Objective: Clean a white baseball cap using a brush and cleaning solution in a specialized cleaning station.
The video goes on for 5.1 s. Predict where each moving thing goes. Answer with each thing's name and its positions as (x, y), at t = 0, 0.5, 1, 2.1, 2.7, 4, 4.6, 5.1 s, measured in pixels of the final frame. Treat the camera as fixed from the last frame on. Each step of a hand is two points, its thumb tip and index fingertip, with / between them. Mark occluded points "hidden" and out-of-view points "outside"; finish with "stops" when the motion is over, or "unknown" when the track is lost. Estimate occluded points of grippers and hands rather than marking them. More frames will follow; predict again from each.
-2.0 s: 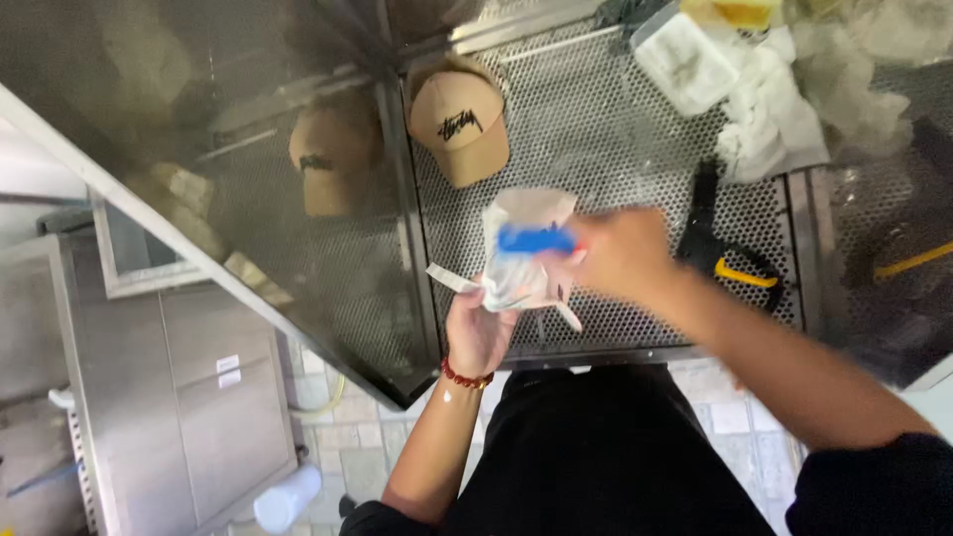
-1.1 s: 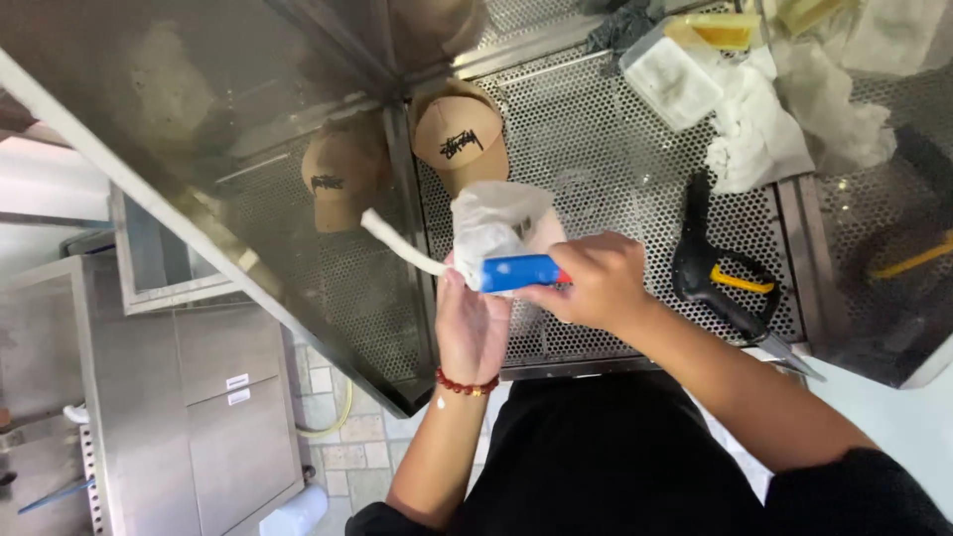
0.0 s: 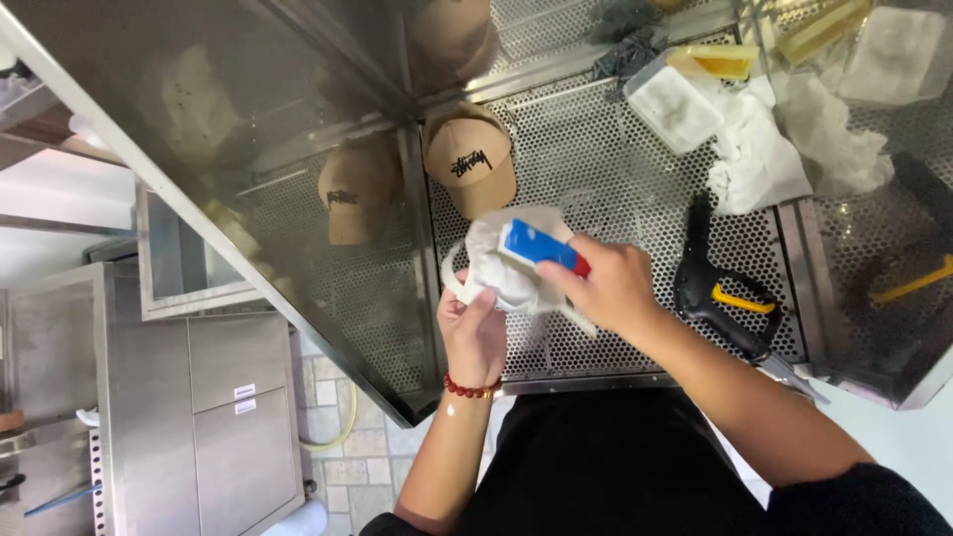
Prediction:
white baseball cap: (506, 265) (516, 255) (529, 301) (523, 273) (524, 240) (524, 308) (531, 273) (529, 265)
blue and red scrub brush: (543, 249) (516, 274) (549, 258) (556, 256) (570, 258) (542, 292) (504, 300) (506, 292)
left hand: (488, 291)/(483, 270) (491, 303)/(489, 260) (487, 306)/(500, 256) (495, 295)/(506, 240) (478, 264)/(487, 210) (485, 311)/(497, 288) (462, 301)/(485, 277) (459, 297)/(482, 268)
right hand: (536, 274)/(565, 266) (516, 297)/(549, 281) (540, 281)/(585, 257) (537, 289)/(583, 272) (526, 291)/(529, 269) (548, 311)/(555, 291) (507, 316)/(523, 298) (512, 309)/(520, 281)

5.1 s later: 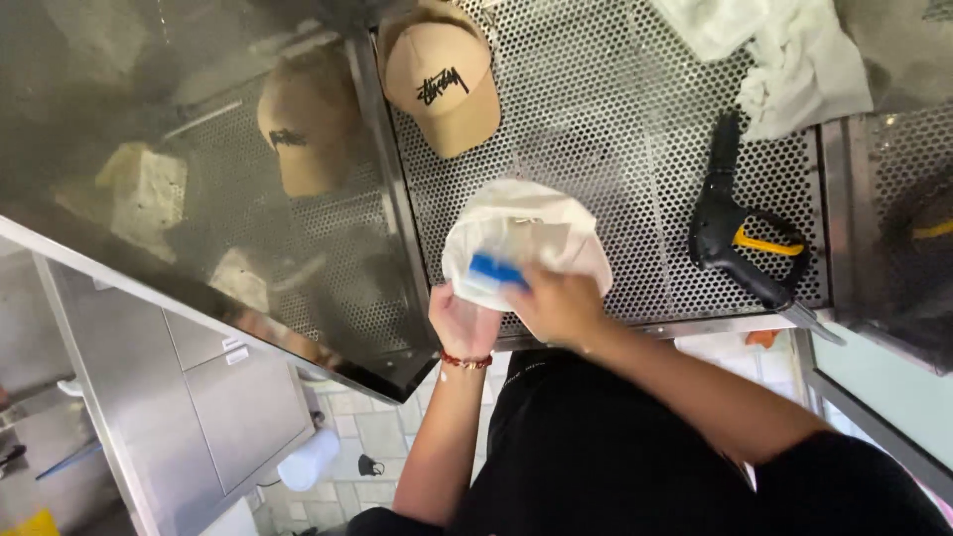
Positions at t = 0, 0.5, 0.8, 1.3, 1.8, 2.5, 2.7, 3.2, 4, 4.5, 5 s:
white baseball cap: (526, 238) (535, 248) (542, 251) (564, 257) (566, 258) (550, 249) (548, 253) (532, 296) (555, 309) (500, 289) (528, 319)
blue and red scrub brush: (500, 272) (522, 287) (526, 286) (517, 285) (535, 270) (543, 279) (539, 274) (580, 216) (606, 184) (553, 314) (610, 154)
left hand: (448, 281)/(472, 243) (455, 271)/(483, 235) (449, 269)/(481, 237) (467, 275)/(497, 275) (483, 270)/(505, 229) (510, 284)/(537, 272) (506, 288)/(527, 286) (454, 277)/(478, 243) (503, 316)/(514, 292) (485, 261)/(500, 250) (489, 309)/(501, 308)
right hand: (508, 292)/(516, 258) (523, 309)/(539, 286) (524, 309)/(542, 286) (517, 306)/(539, 280) (533, 300)/(547, 262) (546, 304)/(570, 267) (545, 298)/(565, 264) (582, 239)/(586, 208) (592, 254)/(600, 239) (528, 297)/(549, 288) (558, 230)/(597, 223)

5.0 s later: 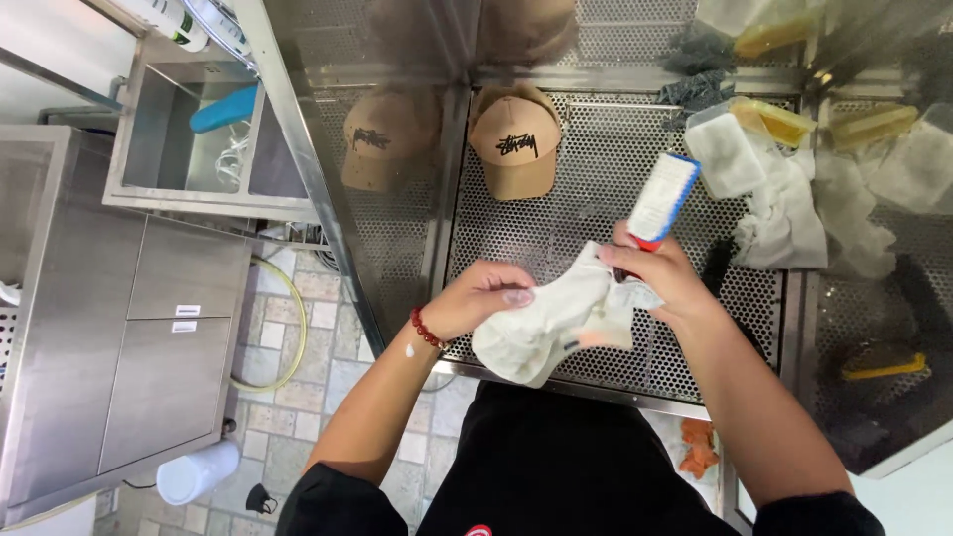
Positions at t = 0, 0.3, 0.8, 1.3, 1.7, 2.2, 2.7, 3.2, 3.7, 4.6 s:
white baseball cap: (557, 320) (571, 311) (558, 304) (567, 280) (549, 255) (541, 258) (544, 291) (539, 295) (560, 326) (555, 320)
blue and red scrub brush: (661, 205) (595, 192) (613, 275) (584, 275) (574, 251) (569, 279) (608, 290) (539, 315) (555, 300) (636, 249)
left hand: (530, 300)/(538, 303) (544, 306)/(551, 311) (537, 275)/(549, 272) (561, 313)/(582, 277) (550, 293)/(565, 249) (535, 280)/(564, 262) (519, 286)/(533, 278) (510, 290)/(530, 287) (488, 288)/(548, 279) (523, 316)/(527, 309)
right hand: (602, 254)/(635, 257) (573, 242)/(581, 240) (602, 298)/(620, 294) (582, 296)/(603, 254) (580, 286)/(595, 244) (573, 298)/(587, 261) (608, 307)/(621, 275) (559, 281)/(585, 297) (578, 276)/(588, 293) (610, 298)/(613, 279)

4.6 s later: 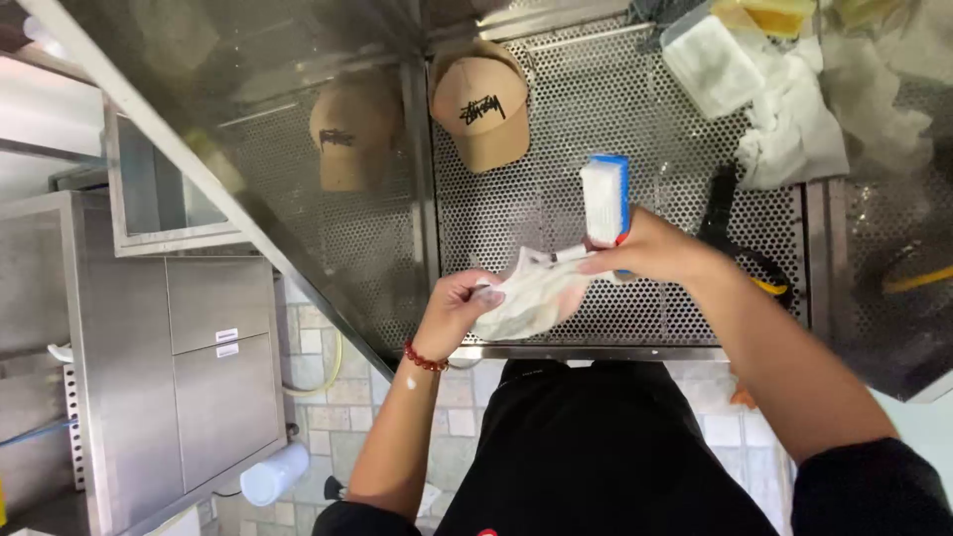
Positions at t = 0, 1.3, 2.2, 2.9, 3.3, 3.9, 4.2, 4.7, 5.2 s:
white baseball cap: (533, 295) (552, 313) (541, 273) (526, 257) (517, 235) (518, 230) (516, 230) (497, 221) (541, 259)
blue and red scrub brush: (606, 205) (559, 192) (571, 237) (567, 244) (530, 263) (549, 257) (557, 258) (598, 242) (546, 259)
left hand: (499, 297)/(503, 288) (535, 299)/(542, 291) (510, 263)/(527, 229) (498, 254)/(514, 236) (485, 247)/(514, 218) (456, 252)/(506, 210) (455, 257)/(502, 218) (442, 254)/(476, 210) (491, 262)/(522, 221)
right hand: (586, 263)/(588, 241) (568, 261)/(556, 253) (579, 231)/(606, 229) (584, 229)/(599, 231) (574, 245)/(579, 242) (599, 247)/(605, 247) (604, 255)/(608, 262) (625, 260)/(638, 256) (575, 209)/(606, 218)

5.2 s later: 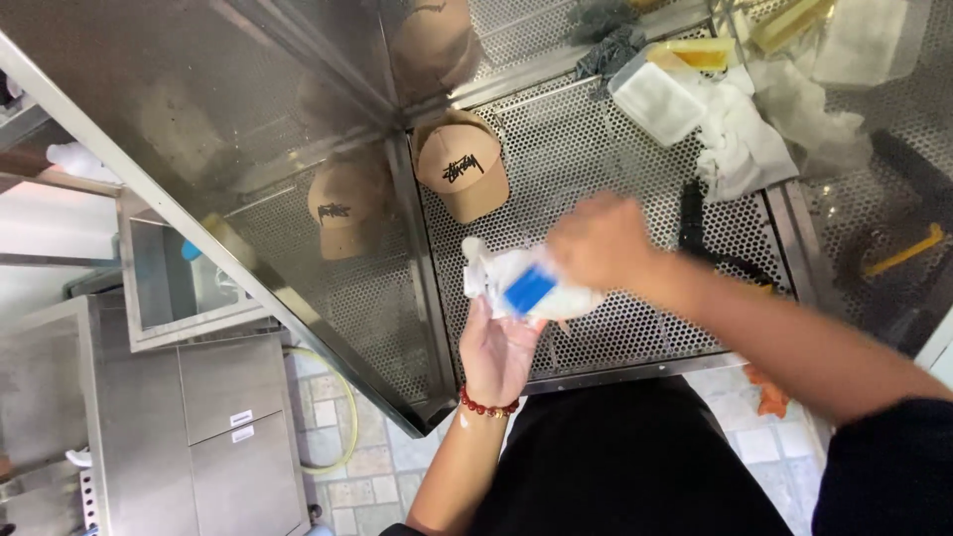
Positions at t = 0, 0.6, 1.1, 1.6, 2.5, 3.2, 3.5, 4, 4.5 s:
white baseball cap: (524, 286) (542, 292) (541, 286) (547, 300) (564, 264) (516, 195) (507, 178) (504, 191) (508, 197)
blue and red scrub brush: (530, 287) (527, 275) (575, 254) (544, 282) (664, 201) (532, 272) (507, 259) (532, 201) (526, 272)
left hand: (478, 294)/(502, 255) (492, 293)/(515, 262) (496, 302)/(515, 285) (500, 300)/(523, 288) (503, 303)/(493, 278) (483, 244)/(505, 224) (463, 239)/(498, 216) (478, 245)/(503, 211) (462, 239)/(485, 210)
right hand: (549, 238)/(578, 243) (542, 249)/(572, 256) (593, 256)/(604, 285) (554, 289)/(579, 301) (619, 249)/(637, 258) (538, 306)/(543, 260) (522, 289)/(528, 247) (539, 225)/(549, 188) (537, 300)/(532, 261)

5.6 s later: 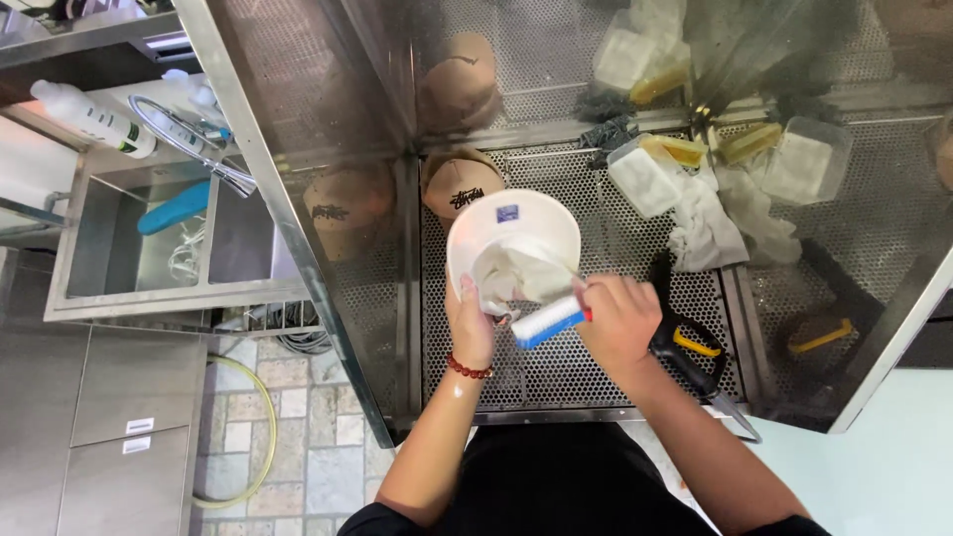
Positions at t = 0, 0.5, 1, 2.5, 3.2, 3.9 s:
white baseball cap: (514, 253) (500, 252) (493, 235) (544, 308) stops
blue and red scrub brush: (551, 322) (586, 291) (609, 269) (590, 312) (509, 328) (500, 322)
left hand: (464, 274)/(470, 248) (452, 278)/(459, 251) (453, 269)/(469, 247) (494, 318)/(480, 324) (504, 340)/(510, 325) (489, 306)/(486, 291)
right hand: (581, 289)/(591, 302) (604, 284)/(613, 286) (569, 261)/(578, 247) (582, 337)/(589, 339) (516, 337)/(513, 333) (507, 326)/(504, 316)

